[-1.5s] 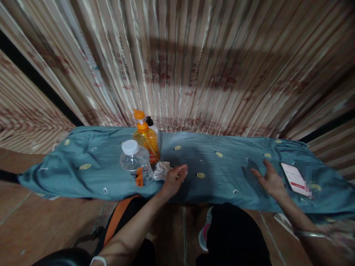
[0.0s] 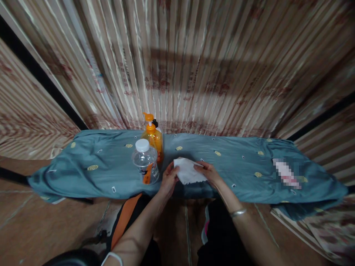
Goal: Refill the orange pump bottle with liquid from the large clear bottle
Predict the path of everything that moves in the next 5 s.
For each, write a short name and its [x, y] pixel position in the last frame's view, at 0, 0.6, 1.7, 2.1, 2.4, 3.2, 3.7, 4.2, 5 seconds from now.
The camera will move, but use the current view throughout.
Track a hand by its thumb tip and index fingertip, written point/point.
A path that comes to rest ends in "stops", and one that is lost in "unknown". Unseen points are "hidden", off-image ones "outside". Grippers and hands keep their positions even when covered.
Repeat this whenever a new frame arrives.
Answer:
white tissue: [189, 171] [175, 172] [149, 178] stops
white bottle cap: [143, 145] [143, 145] [137, 145] [155, 144] [167, 144] [202, 164] [225, 177] stops
orange bottle: [154, 143] [154, 143] [154, 143] [154, 143] [154, 143] [154, 143] [151, 138] [183, 147] [187, 191]
orange pump head with tube: [150, 123] [150, 123] [150, 123] [150, 123] [150, 123] [150, 123] [148, 124] [194, 117] [171, 154]
left hand: [178, 165]/[177, 162] [177, 185]/[172, 167] [157, 167]/[143, 154] [157, 168]/[143, 154] [157, 168]/[142, 153] [157, 172]/[142, 157] [157, 173]/[142, 157] [156, 185]/[137, 168] [195, 204]/[191, 185]
right hand: [192, 167]/[192, 165] [173, 156]/[172, 149] [134, 152]/[147, 146] unknown

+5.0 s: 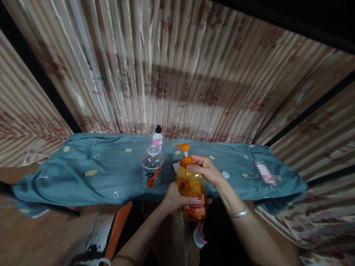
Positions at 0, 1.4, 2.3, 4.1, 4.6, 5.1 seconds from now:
orange bottle: [191, 190] [182, 186] [184, 186] stops
orange pump head with tube: [186, 154] [189, 156] [191, 155] [253, 118] [201, 143] [207, 155]
right hand: [184, 168]/[180, 164] [185, 167]/[188, 159] [186, 165]/[185, 160] [247, 121]/[242, 121] [201, 144]/[201, 140] [203, 156]/[204, 150]

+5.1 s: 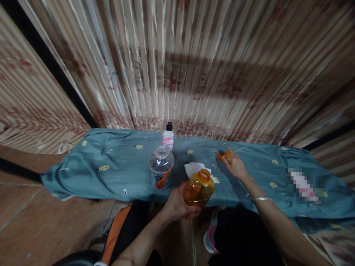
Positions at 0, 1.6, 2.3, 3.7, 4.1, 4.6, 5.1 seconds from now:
large clear bottle: [161, 168] [159, 162] [172, 158] [181, 164] [179, 161] [178, 159] [176, 160]
orange bottle: [198, 191] [203, 161] stops
left hand: [200, 211]/[194, 188] [167, 180]/[155, 169] [181, 179]/[170, 168] [187, 185]/[179, 173] [186, 188]/[176, 169] [170, 170]/[177, 169] [166, 168]/[177, 168]
right hand: [221, 157]/[222, 150] [195, 168]/[204, 159] [196, 169]/[205, 159] [178, 183]/[187, 166] [174, 178]/[181, 166] [170, 174]/[177, 164] [202, 182]/[211, 168]

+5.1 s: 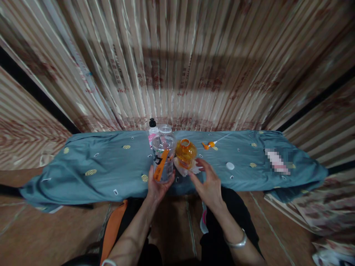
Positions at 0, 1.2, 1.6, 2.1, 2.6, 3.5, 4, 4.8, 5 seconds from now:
large clear bottle: [163, 155] [156, 161] [154, 161] [150, 159] [156, 157] [154, 155] [152, 156] [149, 155] [149, 155]
left hand: [153, 164]/[165, 163] [141, 172]/[148, 168] [137, 170]/[142, 168] [133, 166]/[133, 166] [141, 164]/[138, 163] [140, 169]/[131, 159] [141, 173]/[129, 160] [139, 170]/[121, 156] [140, 170]/[120, 156]
right hand: [186, 171]/[193, 158] [182, 160]/[188, 150] [184, 160]/[189, 151] [181, 160]/[187, 151] [182, 161]/[188, 150] [182, 161]/[189, 151] [181, 163]/[189, 151] [180, 160]/[188, 148] [180, 160]/[187, 148]

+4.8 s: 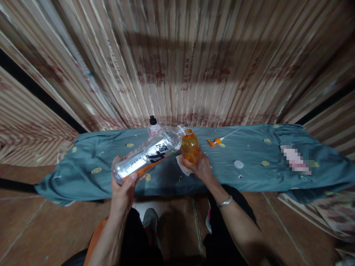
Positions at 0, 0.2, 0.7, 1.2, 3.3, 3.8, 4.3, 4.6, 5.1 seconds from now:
left hand: [138, 171]/[121, 156] [139, 171]/[120, 156] [138, 173]/[118, 157] [136, 172]/[120, 161] [134, 173]/[116, 159] [134, 174]/[114, 160] [134, 174]/[113, 161] [134, 176]/[112, 163] [135, 178]/[112, 165]

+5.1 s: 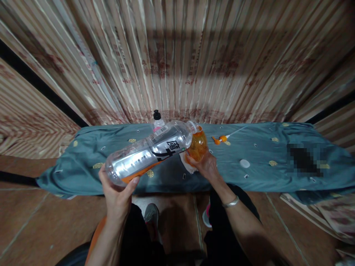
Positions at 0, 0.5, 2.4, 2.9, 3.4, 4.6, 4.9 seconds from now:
left hand: [139, 175]/[113, 161] [140, 176]/[114, 161] [144, 179]/[116, 163] stops

